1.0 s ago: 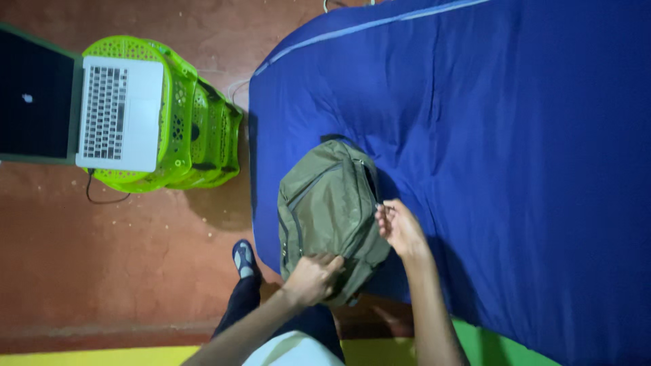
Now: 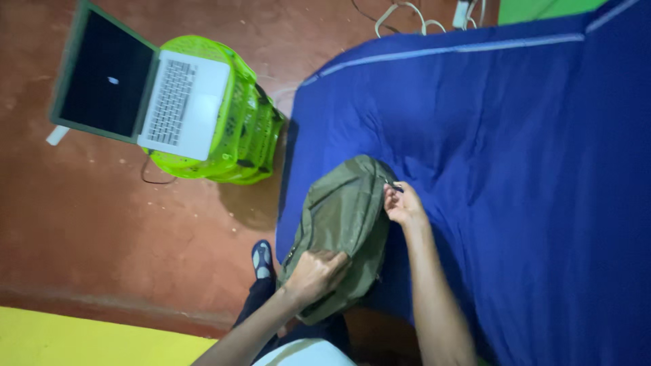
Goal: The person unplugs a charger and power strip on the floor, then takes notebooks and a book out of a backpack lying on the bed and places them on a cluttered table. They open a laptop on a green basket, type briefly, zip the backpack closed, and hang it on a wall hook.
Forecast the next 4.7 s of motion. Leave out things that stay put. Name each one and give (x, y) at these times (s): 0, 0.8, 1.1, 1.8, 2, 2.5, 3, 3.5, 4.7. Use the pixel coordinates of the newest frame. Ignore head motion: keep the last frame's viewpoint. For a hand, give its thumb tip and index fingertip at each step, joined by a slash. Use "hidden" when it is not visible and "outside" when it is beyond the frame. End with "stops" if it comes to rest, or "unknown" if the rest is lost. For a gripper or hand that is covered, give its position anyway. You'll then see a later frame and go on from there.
olive green backpack: (339, 234) (296, 254) (278, 249) (66, 323) outside outside outside outside outside
left hand: (346, 269)/(342, 261) (295, 233)/(281, 242) (246, 223)/(247, 243) (35, 308)/(57, 310) outside outside outside outside outside
right hand: (391, 176)/(382, 179) (363, 172)/(355, 173) (329, 191)/(320, 193) (126, 281)/(143, 260) (47, 310)/(63, 275) outside outside outside outside

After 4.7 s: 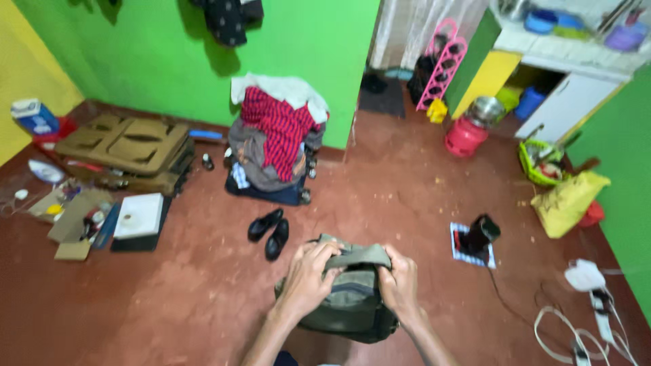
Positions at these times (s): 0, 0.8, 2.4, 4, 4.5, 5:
olive green backpack: (343, 290) (361, 113) outside outside outside outside
left hand: (337, 271)/(338, 255) (364, 82)/(367, 74) outside outside outside outside
right hand: (382, 262)/(376, 251) (393, 88)/(388, 85) outside unknown

